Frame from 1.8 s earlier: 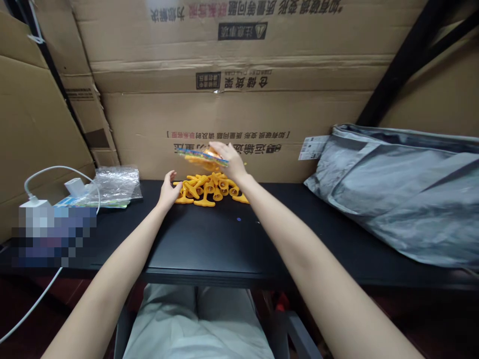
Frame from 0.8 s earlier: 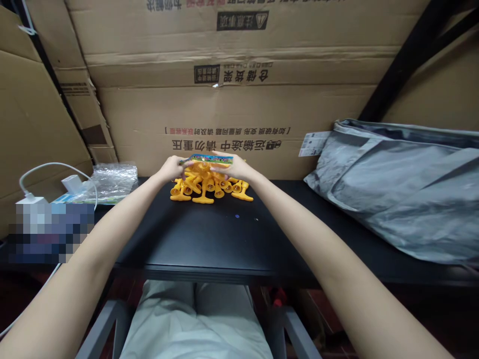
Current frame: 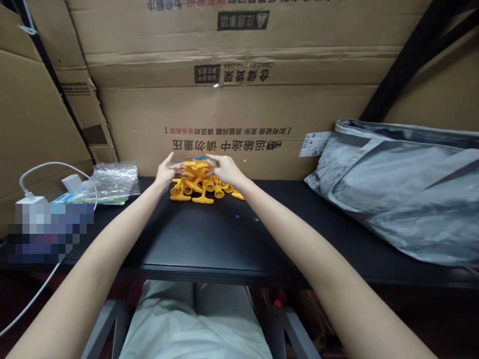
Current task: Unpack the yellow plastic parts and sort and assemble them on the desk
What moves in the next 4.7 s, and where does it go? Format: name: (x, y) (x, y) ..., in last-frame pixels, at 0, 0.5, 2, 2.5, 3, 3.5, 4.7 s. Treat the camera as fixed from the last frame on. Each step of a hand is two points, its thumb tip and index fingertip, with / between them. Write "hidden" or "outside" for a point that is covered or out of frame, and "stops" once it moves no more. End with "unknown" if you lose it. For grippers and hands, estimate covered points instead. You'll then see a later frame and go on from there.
clear plastic bag with colorful header: (195, 168) (193, 156) (194, 140) (195, 173) (203, 181) (204, 178) (206, 188)
left hand: (186, 161)/(180, 156) (182, 150)/(183, 152) (179, 145)/(182, 143) (174, 164)/(178, 168) (183, 172)/(188, 178) (179, 170)/(187, 178) (186, 183)/(189, 168)
right hand: (205, 162)/(200, 159) (201, 147)/(196, 148) (221, 140)/(208, 139) (220, 171)/(217, 169) (223, 170)/(224, 172) (224, 172)/(226, 169) (224, 175)/(230, 155)

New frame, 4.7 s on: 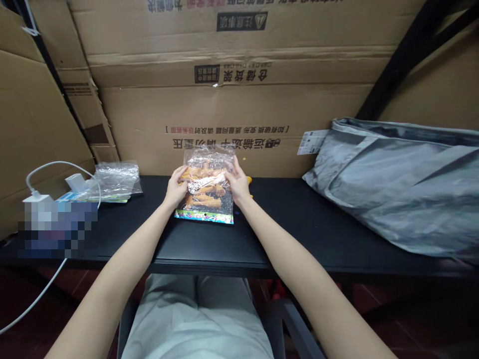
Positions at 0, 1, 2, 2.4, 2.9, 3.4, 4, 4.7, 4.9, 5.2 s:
clear plastic bag with colorful header: (207, 185) (207, 189) (221, 176) (193, 155) (120, 174) (117, 175) (111, 178) stops
left hand: (188, 181)/(190, 166) (187, 182)/(186, 161) (213, 205)/(228, 192) (186, 178)/(198, 168) (126, 191)/(133, 183) (142, 193)/(147, 185) (136, 194)/(137, 192) (141, 194)/(142, 192) (133, 195)/(136, 194) (135, 194)/(138, 193)
right hand: (224, 173)/(230, 154) (223, 176)/(228, 154) (240, 169)/(251, 153) (236, 168)/(248, 154) (229, 172)/(238, 158) (217, 189)/(213, 174) (217, 189)/(211, 178) (206, 207)/(209, 204) (208, 208)/(209, 206) (208, 206)/(207, 201)

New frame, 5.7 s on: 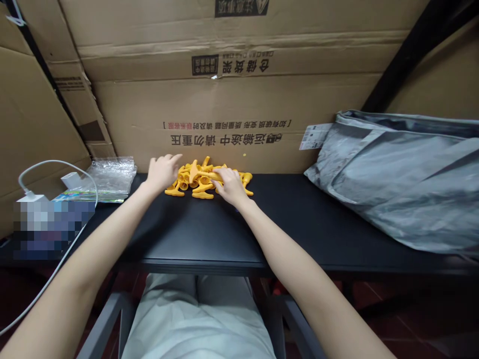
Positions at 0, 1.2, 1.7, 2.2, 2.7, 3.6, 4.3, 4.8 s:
small yellow T-shaped plastic part: hidden hidden hidden hidden hidden hidden (167, 170) (156, 175)
left hand: (175, 167)/(180, 156) (191, 183)/(192, 172) (192, 183)/(192, 174) (193, 184)/(195, 175) (192, 184)/(193, 175) (187, 184)/(188, 178) (170, 174)/(170, 170) (158, 180)/(158, 176)
right hand: (212, 180)/(210, 174) (212, 181)/(207, 177) (211, 182)/(207, 176) (214, 183)/(209, 178) (212, 184)/(210, 180) (209, 185)/(207, 180) stops

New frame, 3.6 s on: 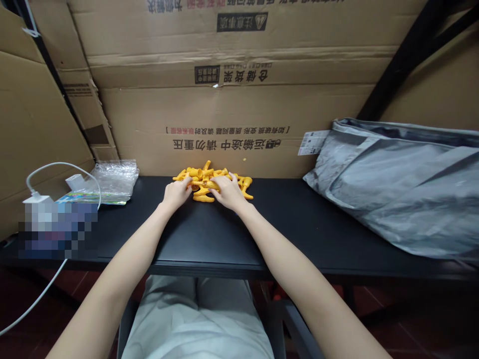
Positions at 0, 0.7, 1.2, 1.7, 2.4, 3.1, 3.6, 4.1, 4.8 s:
small yellow T-shaped plastic part: hidden (169, 173) (158, 178) (160, 181) (145, 178) (147, 176) (152, 176) (146, 177) (146, 177)
yellow cone-shaped plastic part: (213, 184) (211, 186) (213, 187) (212, 187) (211, 188) (211, 188) (211, 186) (263, 176) (260, 181)
left hand: (189, 187)/(190, 181) (172, 177)/(172, 173) (160, 183)/(161, 179) (161, 188)/(164, 185) (143, 193)/(150, 184) (144, 191)/(150, 183) (151, 184)/(157, 175) (171, 183)/(174, 175) unknown
right hand: (211, 188)/(208, 184) (208, 190)/(206, 184) (209, 191)/(206, 186) (208, 191)/(206, 186) (208, 192)/(205, 186) (208, 192)/(205, 187) (209, 189)/(207, 184) (257, 175)/(261, 173) (257, 189)/(256, 188)

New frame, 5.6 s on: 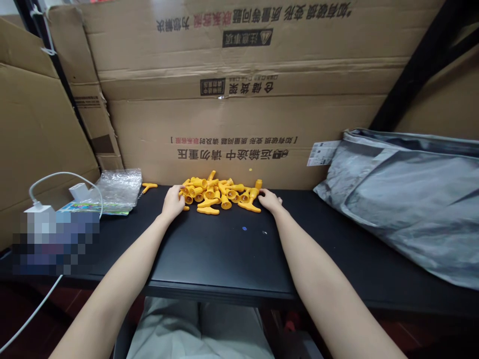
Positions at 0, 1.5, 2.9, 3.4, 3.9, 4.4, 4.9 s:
left hand: (180, 196)/(186, 190) (214, 203)/(209, 187) (199, 196)/(202, 186) (198, 195)/(203, 185) (197, 193)/(204, 178) (199, 193)/(203, 178) (202, 192)/(203, 178)
right hand: (260, 196)/(257, 191) (229, 177)/(231, 179) (218, 197)/(213, 190) (218, 198)/(215, 193) (216, 198)/(211, 192) (218, 195)/(214, 191) (221, 193)/(218, 191)

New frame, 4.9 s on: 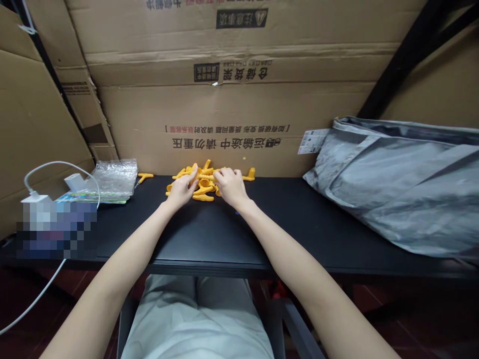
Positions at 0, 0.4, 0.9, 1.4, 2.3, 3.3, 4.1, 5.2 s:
left hand: (197, 179)/(198, 166) (197, 181)/(201, 168) (200, 182)/(203, 168) (200, 181)/(201, 167) (198, 181)/(201, 168) (196, 181)/(203, 170) (199, 184)/(199, 170) (197, 187)/(199, 176)

